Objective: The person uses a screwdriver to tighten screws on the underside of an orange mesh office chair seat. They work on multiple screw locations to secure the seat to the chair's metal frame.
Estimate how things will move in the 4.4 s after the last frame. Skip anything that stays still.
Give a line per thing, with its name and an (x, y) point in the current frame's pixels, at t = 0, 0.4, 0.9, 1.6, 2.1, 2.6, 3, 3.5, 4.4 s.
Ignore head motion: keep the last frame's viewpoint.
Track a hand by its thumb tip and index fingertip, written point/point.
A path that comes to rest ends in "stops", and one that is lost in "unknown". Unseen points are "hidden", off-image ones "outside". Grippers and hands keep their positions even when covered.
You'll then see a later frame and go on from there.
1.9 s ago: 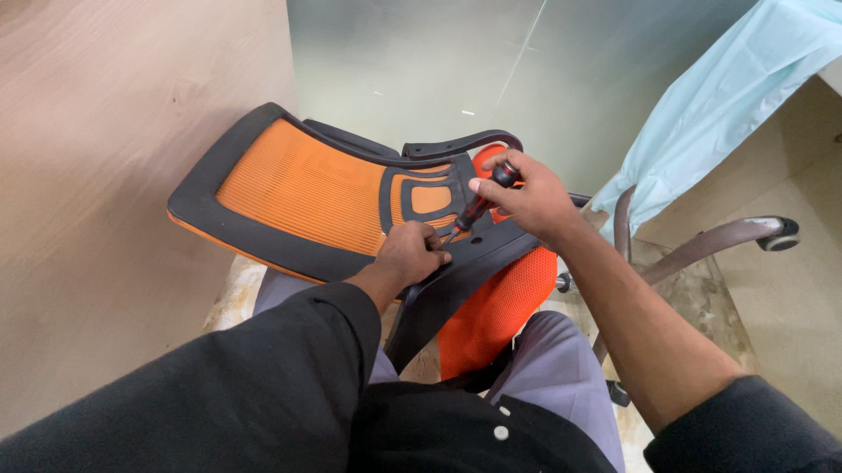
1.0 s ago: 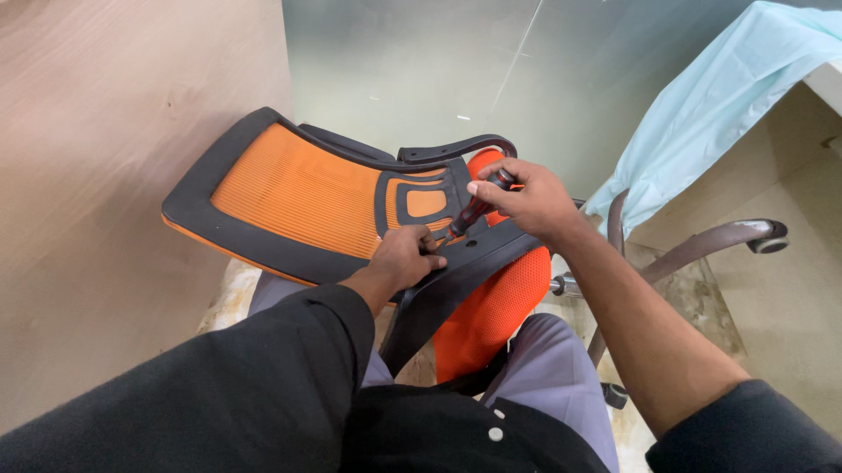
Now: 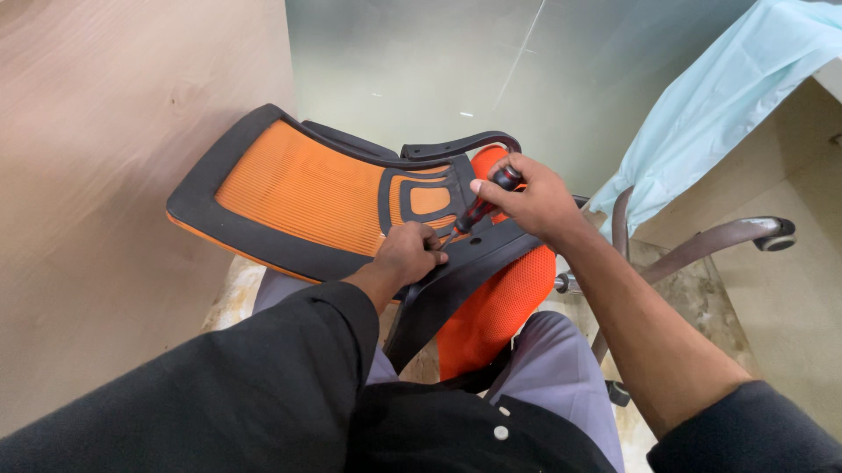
right hand: (478, 190)/(494, 187) (481, 191)/(485, 177) (478, 187)/(485, 174) (478, 199)/(489, 187) (477, 190)/(481, 168) (485, 189)/(479, 161) (479, 180)/(504, 189) (474, 187)/(490, 189) (474, 189)/(494, 189)

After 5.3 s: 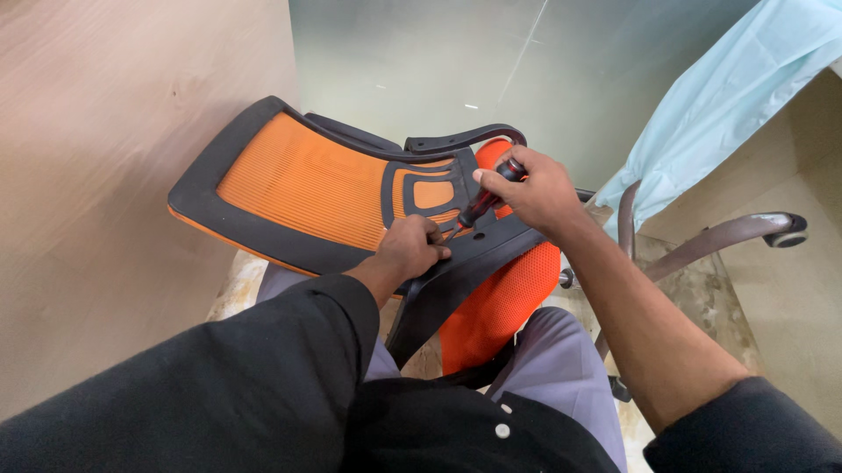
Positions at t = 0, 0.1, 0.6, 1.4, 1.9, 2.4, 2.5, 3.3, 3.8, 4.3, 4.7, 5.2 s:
right hand: (481, 180)/(502, 186) (481, 178)/(504, 184) (482, 183)/(506, 186) (488, 183)/(489, 166) (484, 187)/(489, 171) (483, 188)/(488, 169) (485, 184)/(498, 180) (488, 187)/(485, 170) (491, 186)/(486, 169) (489, 187)/(487, 170) (489, 189)/(481, 172) (483, 187)/(486, 163)

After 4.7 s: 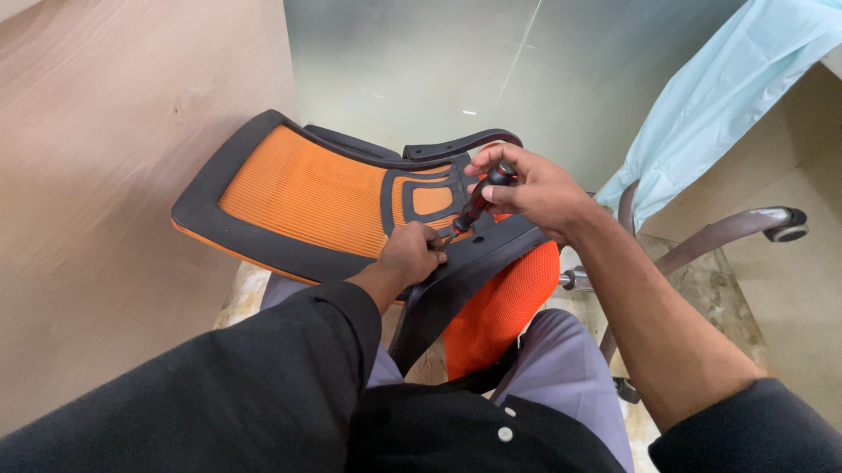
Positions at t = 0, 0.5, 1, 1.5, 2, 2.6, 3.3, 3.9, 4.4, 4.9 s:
right hand: (485, 193)/(477, 176) (479, 191)/(481, 168) (472, 194)/(474, 178) (471, 182)/(496, 187) (469, 183)/(495, 186) (475, 196)/(472, 168) (472, 190)/(495, 191) (474, 186)/(498, 189) stops

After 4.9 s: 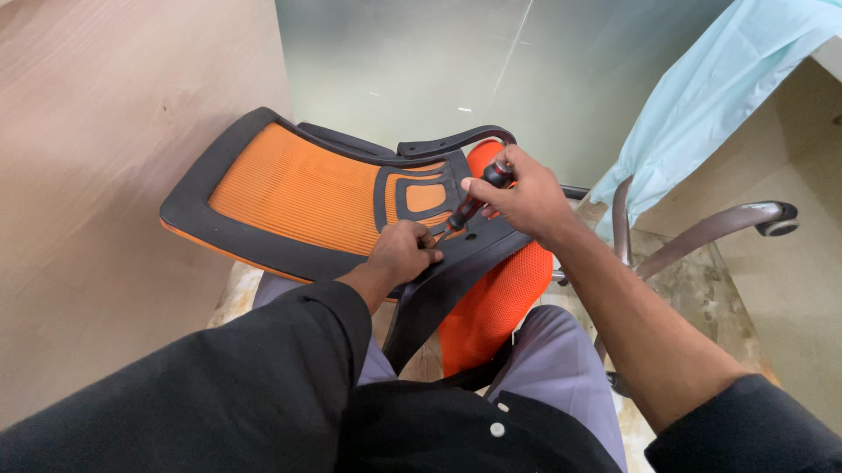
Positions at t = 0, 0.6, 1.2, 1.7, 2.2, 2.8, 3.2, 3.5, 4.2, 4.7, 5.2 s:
right hand: (470, 185)/(492, 180) (469, 185)/(493, 186) (461, 183)/(486, 191) (463, 189)/(479, 184) (475, 191)/(477, 162) (474, 190)/(471, 170) (475, 192)/(472, 168) (465, 188)/(479, 182) (467, 183)/(477, 169) (456, 184)/(470, 168) (460, 192)/(460, 175)

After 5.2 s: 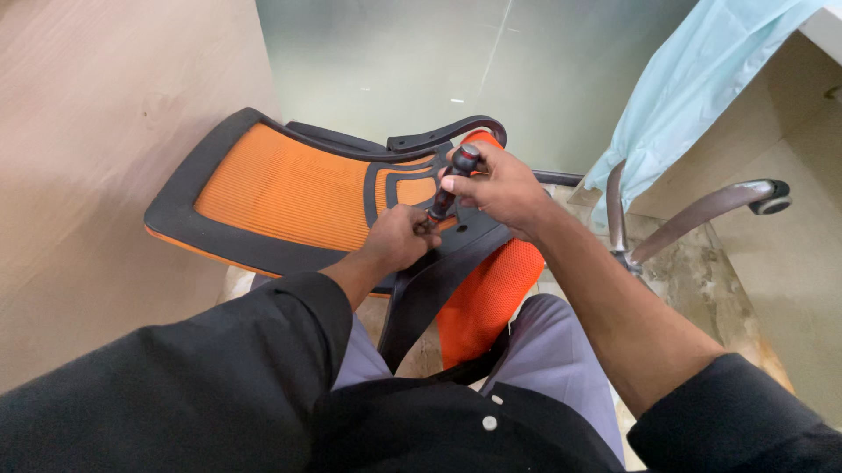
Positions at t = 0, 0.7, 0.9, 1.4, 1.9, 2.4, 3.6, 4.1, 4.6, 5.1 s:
right hand: (448, 184)/(447, 166) (443, 166)/(479, 172) (451, 174)/(457, 148) (454, 177)/(456, 154) (457, 178)/(456, 152) (449, 176)/(456, 164) (448, 171)/(474, 174) (441, 171)/(455, 175) (446, 171)/(460, 165) (445, 165)/(461, 164)

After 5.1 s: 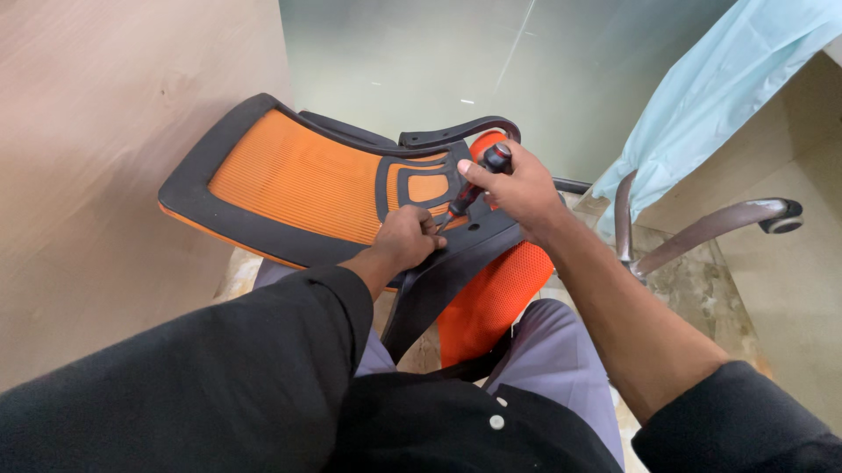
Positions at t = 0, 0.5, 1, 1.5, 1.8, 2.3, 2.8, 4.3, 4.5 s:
right hand: (459, 165)/(475, 165) (464, 169)/(480, 169) (469, 172)/(473, 159) (475, 174)/(476, 152) (457, 172)/(470, 165) (459, 169)/(477, 172) (458, 172)/(471, 174) (464, 167)/(485, 165) (470, 174)/(473, 148)

